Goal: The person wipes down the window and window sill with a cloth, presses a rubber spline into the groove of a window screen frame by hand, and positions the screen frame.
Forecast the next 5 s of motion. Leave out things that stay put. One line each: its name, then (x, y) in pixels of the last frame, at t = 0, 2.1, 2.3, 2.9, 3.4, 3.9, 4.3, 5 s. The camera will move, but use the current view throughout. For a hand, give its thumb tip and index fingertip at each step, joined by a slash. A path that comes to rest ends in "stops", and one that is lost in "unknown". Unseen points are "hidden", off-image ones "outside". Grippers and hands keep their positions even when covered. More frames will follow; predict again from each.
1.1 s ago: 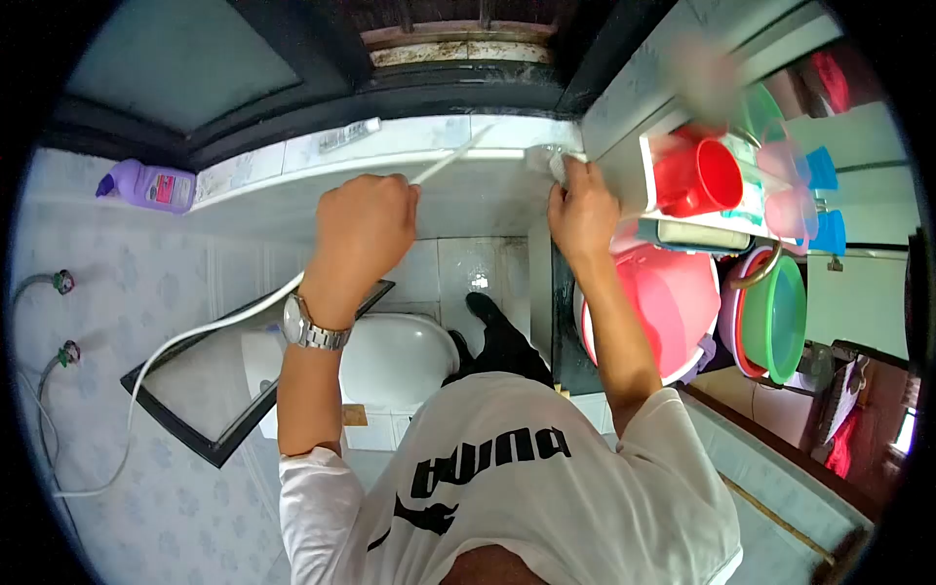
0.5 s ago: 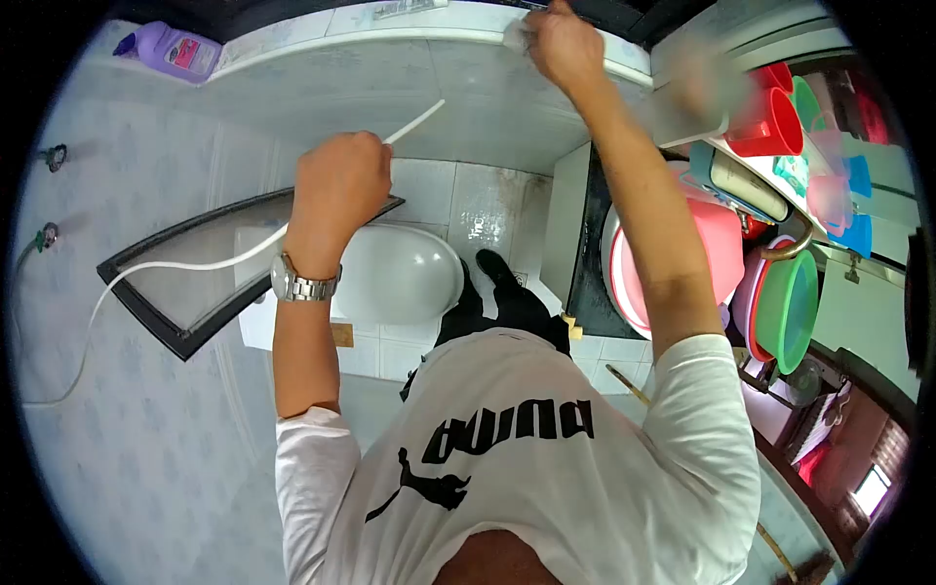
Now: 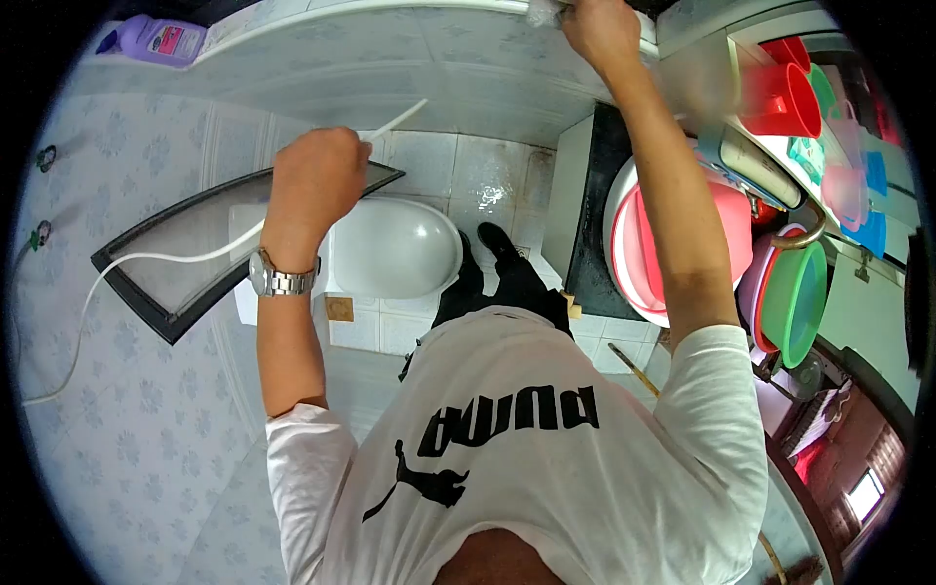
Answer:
white water hose: (222, 252) (217, 204) (205, 213) (185, 252) (132, 299) (137, 285) (138, 285) (148, 285)
small white cloth: (544, 12) hidden hidden hidden outside outside outside (319, 83)
left hand: (366, 148)/(343, 160) (362, 142)/(348, 139) (330, 132)/(326, 134) (253, 147)/(250, 149) (177, 150)/(177, 161) (207, 131)/(199, 145) (223, 134)/(212, 151) (231, 156)/(222, 176)
right hand: (578, 7)/(576, 2) (608, 13)/outside (609, 13)/outside (608, 15)/outside outside (619, 10)/outside (654, 4)/outside (323, 74)/(320, 73)

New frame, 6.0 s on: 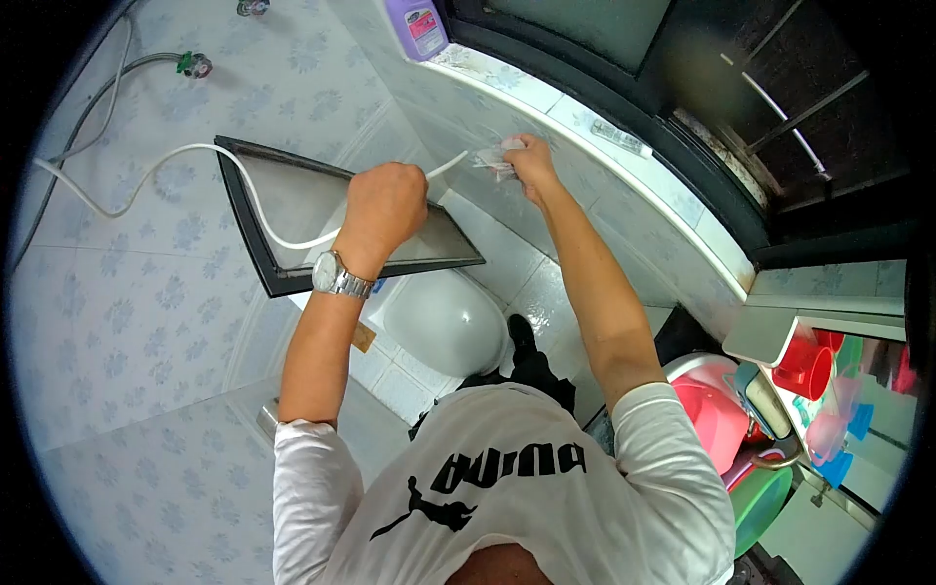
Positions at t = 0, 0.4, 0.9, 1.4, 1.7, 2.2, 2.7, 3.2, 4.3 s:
white water hose: (292, 246) (277, 219) (278, 218) (281, 227) (276, 232) (281, 233) (276, 234) (279, 241) (286, 236)
small white cloth: (497, 158) (496, 151) (549, 193) (647, 159) (713, 86) (712, 86) (763, 147) (768, 174) (659, 82)
black-framed frosted sliding window pane: hidden hidden hidden (707, 57) (721, 38) (723, 34) (772, 16) (839, 67) hidden
black-framed frosted sliding window pane: (585, 29) (585, 29) (585, 29) (585, 29) (585, 29) (585, 29) (585, 29) (585, 29) outside
left hand: (408, 193)/(405, 196) (402, 118)/(386, 130) (394, 121)/(391, 124) (403, 132)/(391, 140) (403, 135)/(386, 150) (411, 138)/(391, 153) (423, 137)/(402, 151) (430, 144)/(408, 158) (405, 143)/(399, 150)
right hand: (503, 156)/(500, 141) (508, 150)/(498, 133) (559, 186)/(550, 171) (654, 133)/(663, 129) (718, 58)/(736, 42) (707, 54)/(719, 37) (776, 124)/(791, 111) (785, 141)/(794, 148) (669, 70)/(674, 60)

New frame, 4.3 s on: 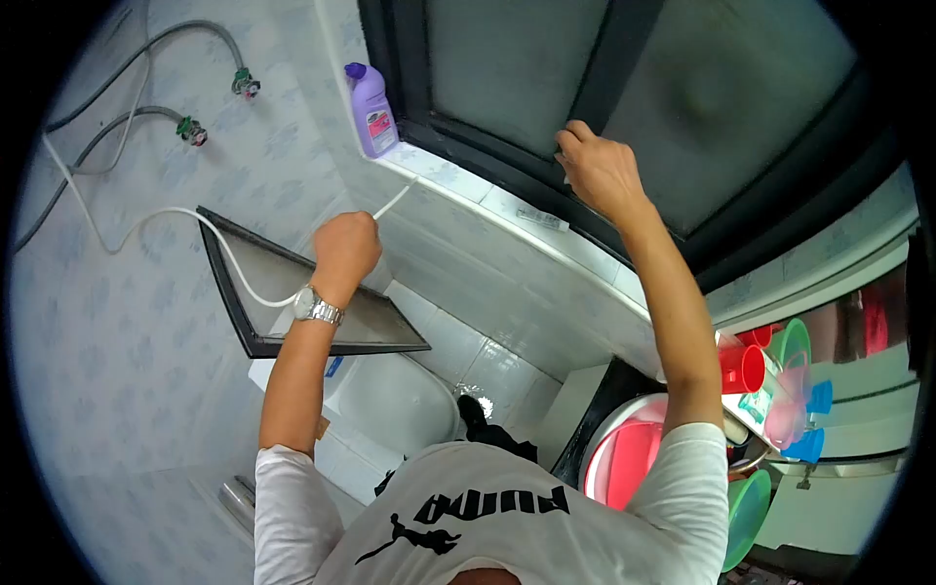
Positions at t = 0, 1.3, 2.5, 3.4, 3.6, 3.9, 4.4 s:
white water hose: (268, 303) (268, 296) (275, 215) (267, 231) (265, 231) (263, 230) (256, 226)
small white cloth: (563, 167) (683, 244) (654, 264) (651, 283) (645, 286) (636, 287) (632, 292)
black-framed frosted sliding window pane: (512, 66) (681, 90) (669, 121) stops
left hand: (367, 231)/(362, 237) (366, 216)/(364, 221) (435, 130)/(424, 130) (395, 138)/(386, 141) (396, 134)/(384, 139) (393, 133)/(382, 138) (385, 121)/(379, 121)
right hand: (571, 156)/(574, 147) (697, 211)/(698, 215) (665, 238)/(670, 233) (660, 262)/(666, 255) (656, 263)/(662, 256) (644, 265)/(651, 257) (638, 272)/(646, 264)

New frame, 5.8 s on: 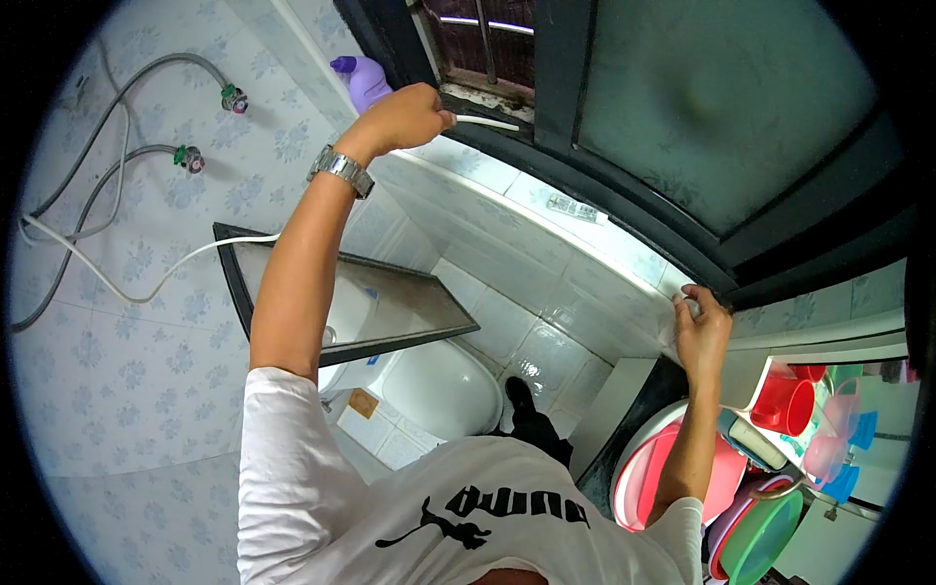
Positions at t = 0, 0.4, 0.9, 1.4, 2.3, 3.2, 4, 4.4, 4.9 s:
white water hose: (252, 238) (252, 233) (218, 248) (222, 234) (234, 233) (215, 231) (229, 210) (228, 219) (229, 209)
small white cloth: (676, 316) (677, 316) (666, 326) (650, 334) (649, 343) (651, 287) stops
left hand: (453, 119)/(427, 126) (452, 112)/(426, 116) (416, 78)/(405, 78) (414, 70)/(401, 71) (477, 97)/(453, 98) (423, 76)/(404, 76) (412, 73)/(406, 73) (413, 70)/(406, 69) (420, 69)/(404, 72)
right hand: (682, 298)/(690, 291) (680, 299)/(687, 291) (673, 307)/(678, 300) (661, 314)/(666, 305) (659, 320)/(665, 313) (664, 269)/(671, 260) stops

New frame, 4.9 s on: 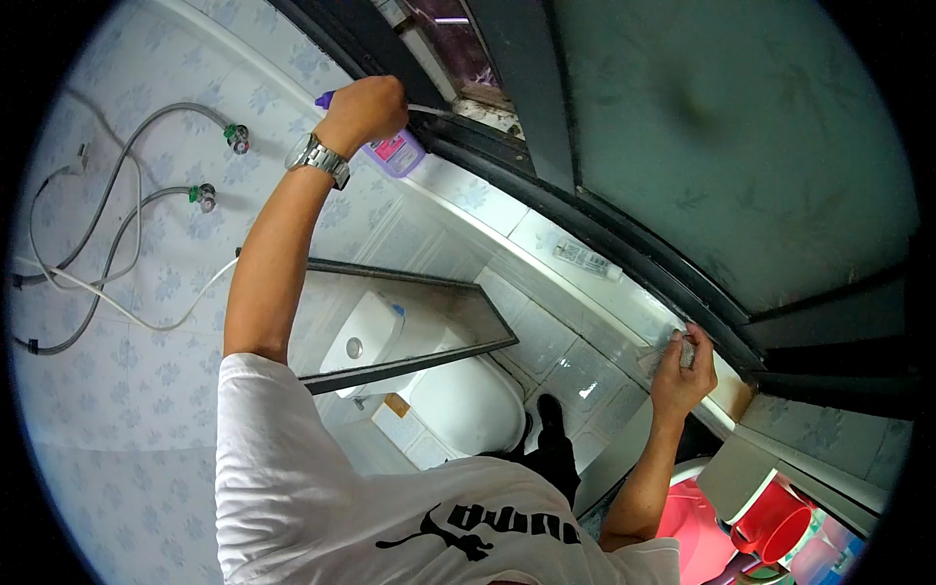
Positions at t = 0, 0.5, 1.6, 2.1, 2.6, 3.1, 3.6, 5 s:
white water hose: (218, 273) (229, 276) (235, 300) (221, 303) (234, 310) (238, 316) (232, 330) (263, 439)
small white cloth: (657, 357) (661, 355) (712, 323) (710, 306) (699, 359) (648, 459) (694, 445) (687, 448)
left hand: (397, 105)/(383, 109) (419, 125)/(393, 129) (321, 200)/(320, 207) (327, 240)/(322, 244) (356, 234)/(346, 237) (376, 225)/(366, 223) (384, 260)/(366, 261) (494, 443)/(465, 411)
right hand: (678, 336)/(691, 326) (681, 333)/(691, 326) (660, 324)/(679, 326) (686, 365)/(688, 338) (694, 405)/(707, 395) (636, 493)/(645, 481) (651, 472)/(678, 462) (631, 564)/(645, 559)

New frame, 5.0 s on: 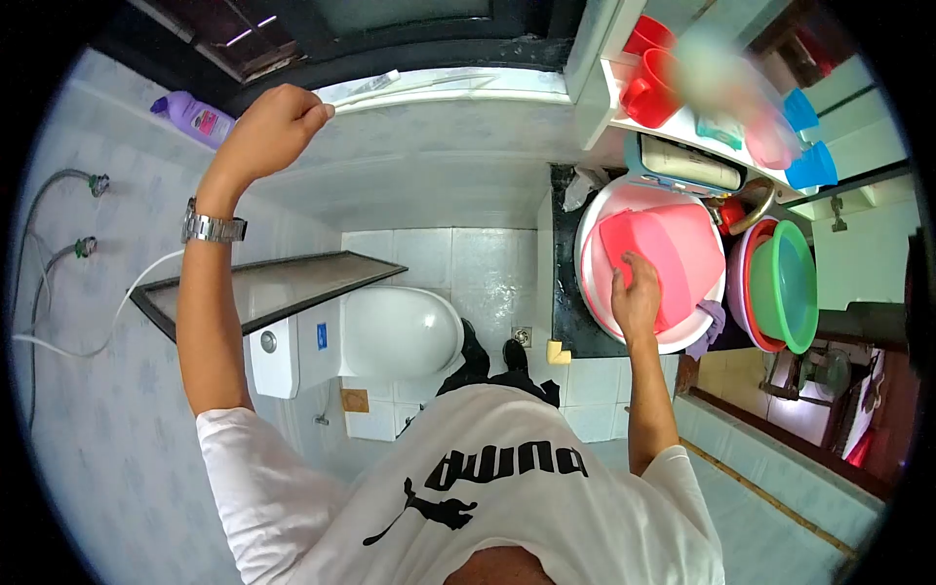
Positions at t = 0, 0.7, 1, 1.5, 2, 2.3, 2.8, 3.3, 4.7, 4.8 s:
white water hose: (161, 260) (142, 327) (136, 347) (128, 348) (135, 311) (142, 312) (150, 333) (141, 326) (118, 271) (119, 264)
left hand: (330, 109)/(306, 123) (197, 178)/(191, 183) (167, 200)/(169, 198) (162, 202)/(157, 214) (177, 197)/(175, 207) (181, 202)/(181, 214) (180, 224)/(180, 237) (178, 218)/(178, 233) (168, 160)/(165, 178) (170, 149)/(165, 166)
right hand: (621, 271)/(628, 257) (584, 251)/(588, 236) (512, 214)/(513, 197) (339, 131)/(336, 119) (251, 72)/(253, 70) (278, 59)/(285, 55) (280, 54)/(283, 52) (276, 57)/(278, 57) (252, 71)/(258, 63) (253, 79)/(258, 69)

